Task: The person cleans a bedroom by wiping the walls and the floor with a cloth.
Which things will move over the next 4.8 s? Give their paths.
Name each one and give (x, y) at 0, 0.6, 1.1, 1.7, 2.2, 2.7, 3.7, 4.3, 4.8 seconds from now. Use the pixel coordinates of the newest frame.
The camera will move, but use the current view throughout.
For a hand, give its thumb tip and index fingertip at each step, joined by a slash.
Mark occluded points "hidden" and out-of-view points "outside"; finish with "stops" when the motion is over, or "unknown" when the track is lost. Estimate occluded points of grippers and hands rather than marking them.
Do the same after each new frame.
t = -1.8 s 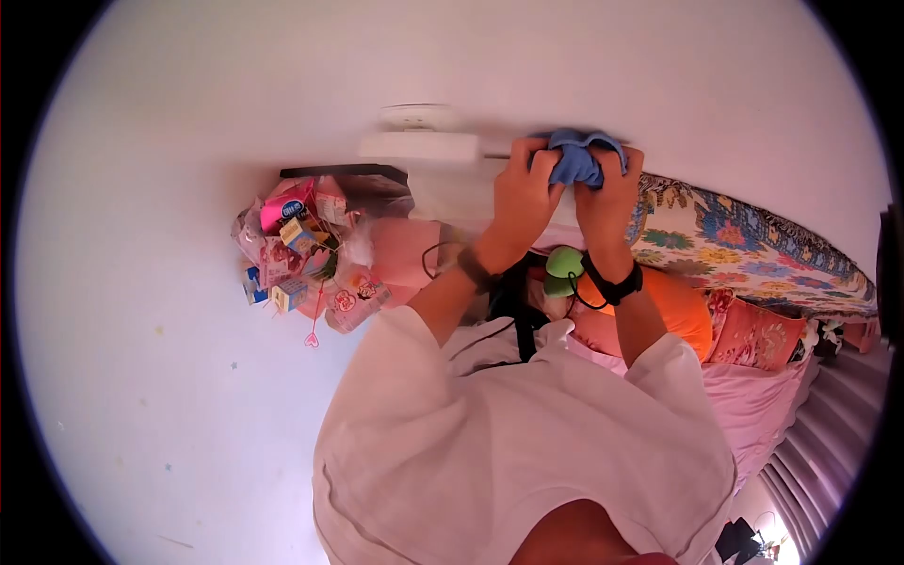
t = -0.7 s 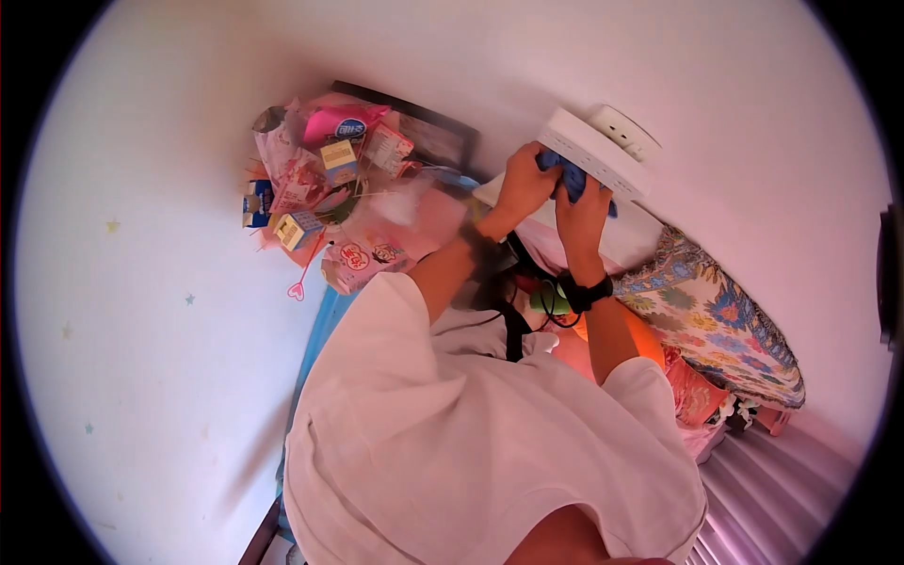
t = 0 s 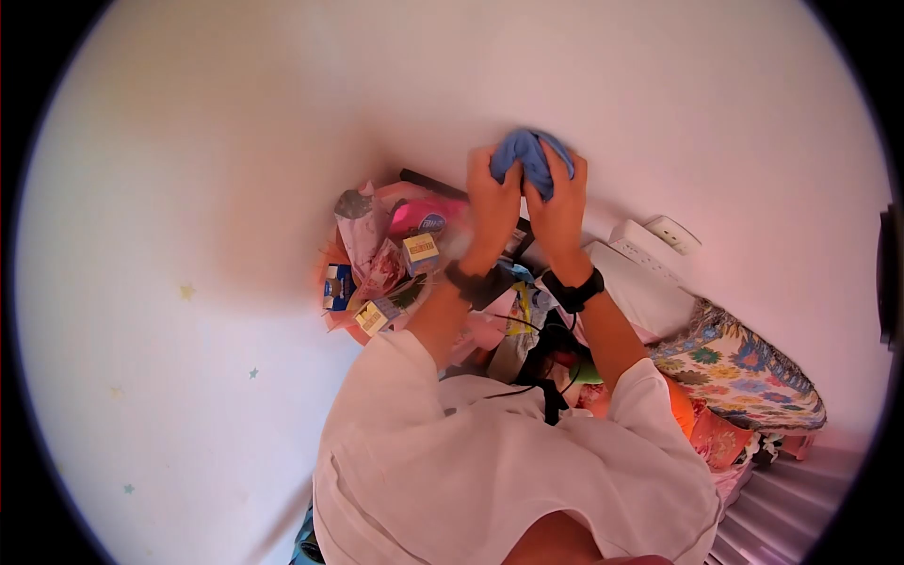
blue cloth: (530, 155) (546, 167) (594, 263) (637, 384) (589, 433) (493, 458) (206, 499) (169, 517) (197, 507)
left hand: (521, 161)/(511, 152) (528, 175)/(520, 160) (492, 84)/(485, 69) (607, 393)/(626, 368) (572, 442)/(570, 425) (485, 469)/(469, 454) (216, 507)/(203, 508) (179, 520)/(166, 527) (208, 515)/(194, 515)
right hand: (535, 181)/(547, 142) (543, 187)/(557, 163) (517, 109)/(536, 70) (619, 396)/(652, 385) (575, 447)/(601, 422) (497, 474)/(498, 452) (220, 503)/(204, 504) (183, 519)/(166, 520) (210, 514)/(192, 511)

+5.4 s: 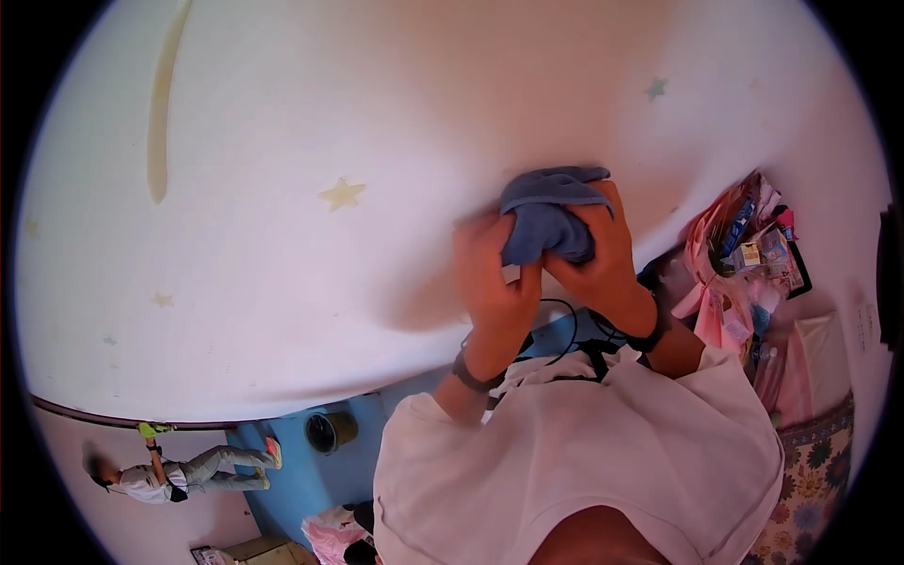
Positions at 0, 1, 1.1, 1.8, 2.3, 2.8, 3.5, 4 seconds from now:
blue cloth: (551, 213) (395, 283) (422, 267) (532, 280) (595, 323) (649, 336) (553, 331) (334, 329)
left hand: (528, 240)/(509, 211) (397, 310)/(359, 295) (416, 298)/(384, 281) (519, 314)/(502, 295) (577, 350)/(576, 328) (630, 362)/(632, 341) (525, 360)/(518, 342) (332, 360)/(305, 344)
right hand: (543, 249)/(554, 199) (414, 318)/(391, 277) (435, 305)/(414, 260) (546, 318)/(538, 294) (613, 343)/(607, 326) (665, 360)/(662, 340) (547, 363)/(546, 362) (348, 355)/(330, 349)

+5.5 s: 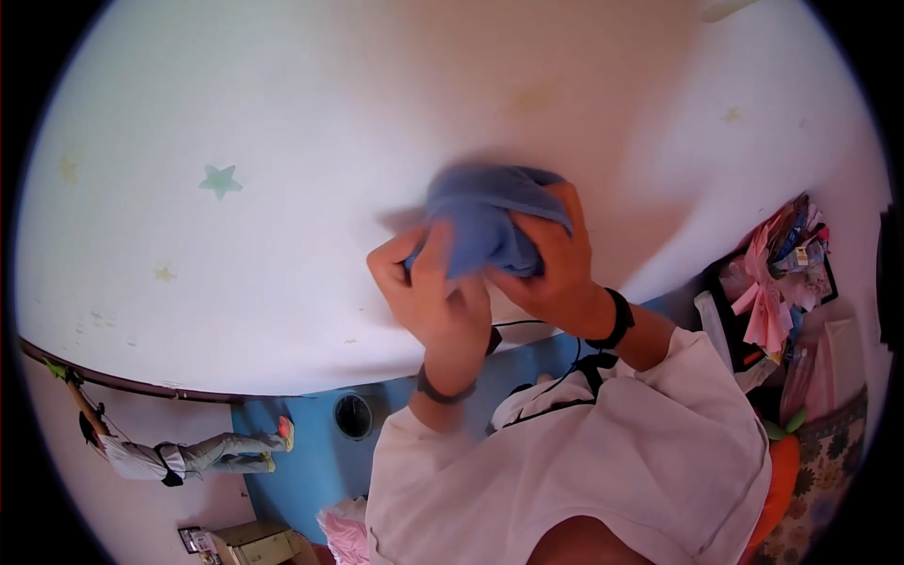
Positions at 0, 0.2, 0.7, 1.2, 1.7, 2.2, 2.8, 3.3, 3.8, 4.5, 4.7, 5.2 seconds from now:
blue cloth: (487, 218) (564, 222) (646, 224) (775, 169) (748, 214) (740, 188) (736, 224) (780, 188) (789, 202) (807, 279) (801, 301) (776, 320)
left hand: (456, 249)/(448, 212) (532, 248)/(537, 214) (620, 246)/(633, 218) (760, 185)/(777, 156) (743, 228)/(746, 208) (729, 209)/(733, 186) (730, 237)/(735, 221) (766, 201)/(774, 181) (794, 233)/(783, 200) (804, 309)/(804, 279) (805, 318)/(808, 288) (769, 337)/(769, 308)
right hand: (478, 259)/(488, 207) (542, 253)/(574, 205) (627, 250)/(654, 209) (759, 189)/(781, 163) (740, 231)/(750, 209) (743, 211)/(752, 192) (731, 237)/(739, 221) (778, 199)/(791, 180) (778, 222)/(792, 208) (801, 299)/(809, 276) (792, 318)/(789, 294) (769, 344)/(780, 325)

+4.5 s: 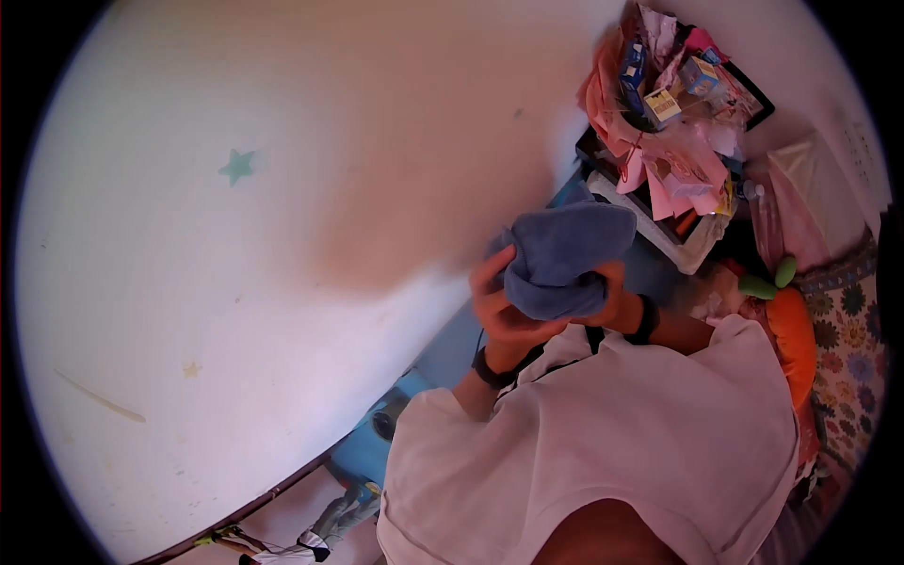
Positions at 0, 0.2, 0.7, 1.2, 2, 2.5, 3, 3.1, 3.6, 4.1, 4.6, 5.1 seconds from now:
blue cloth: (562, 257) (577, 285) (548, 315) (658, 308) (813, 267) (853, 221) hidden hidden hidden hidden hidden (870, 215)
left hand: (572, 310)/(534, 278) (571, 329)/(536, 302) (549, 337)/(522, 308) (648, 331)/(632, 293) (806, 281)/(813, 252) (846, 230)/(851, 205) unknown
right hand: (545, 307)/(552, 261) (571, 311)/(574, 255) (544, 352)/(547, 329) (642, 351)/(665, 323) (800, 285)/(817, 268) (842, 237)/(857, 224) unknown

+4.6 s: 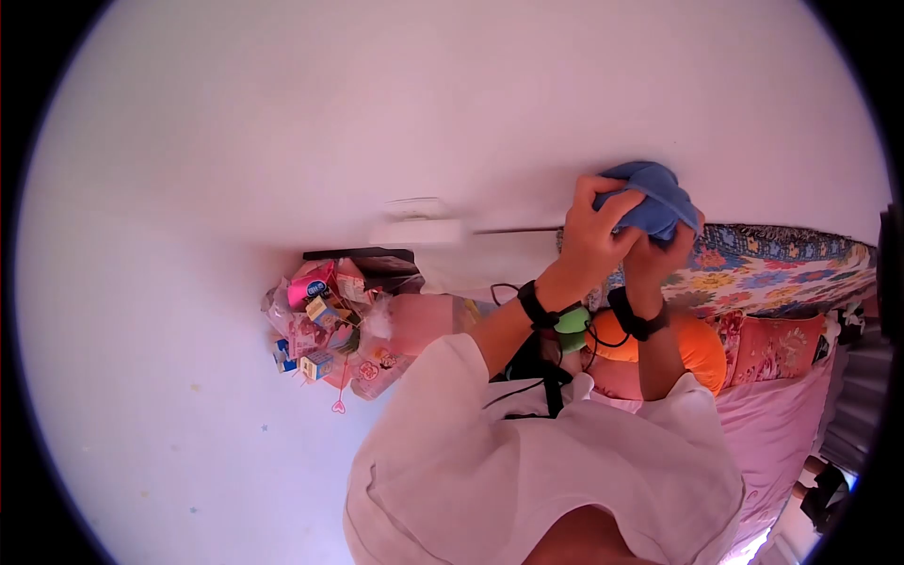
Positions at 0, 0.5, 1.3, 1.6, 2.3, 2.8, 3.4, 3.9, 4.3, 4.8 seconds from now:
blue cloth: (648, 199) (527, 237) (420, 253) (359, 246) (330, 213) (278, 197) (386, 197) (504, 130) (566, 230) (472, 250)
left hand: (633, 217)/(638, 191) (521, 248)/(511, 237) (408, 247)/(405, 235) (355, 253)/(348, 240) (320, 225)/(301, 210) (278, 211)/(260, 198) (374, 213)/(355, 196) (466, 143)/(439, 115) (550, 234)/(540, 217) (452, 259)/(448, 256)
right hand: (641, 207)/(662, 195) (532, 253)/(534, 228) (412, 261)/(421, 232) (360, 259)/(361, 236) (340, 223)/(340, 203) (289, 213)/(272, 195) (389, 222)/(382, 196) (489, 165)/(517, 121) (563, 244)/(577, 224) (460, 265)/(456, 242)

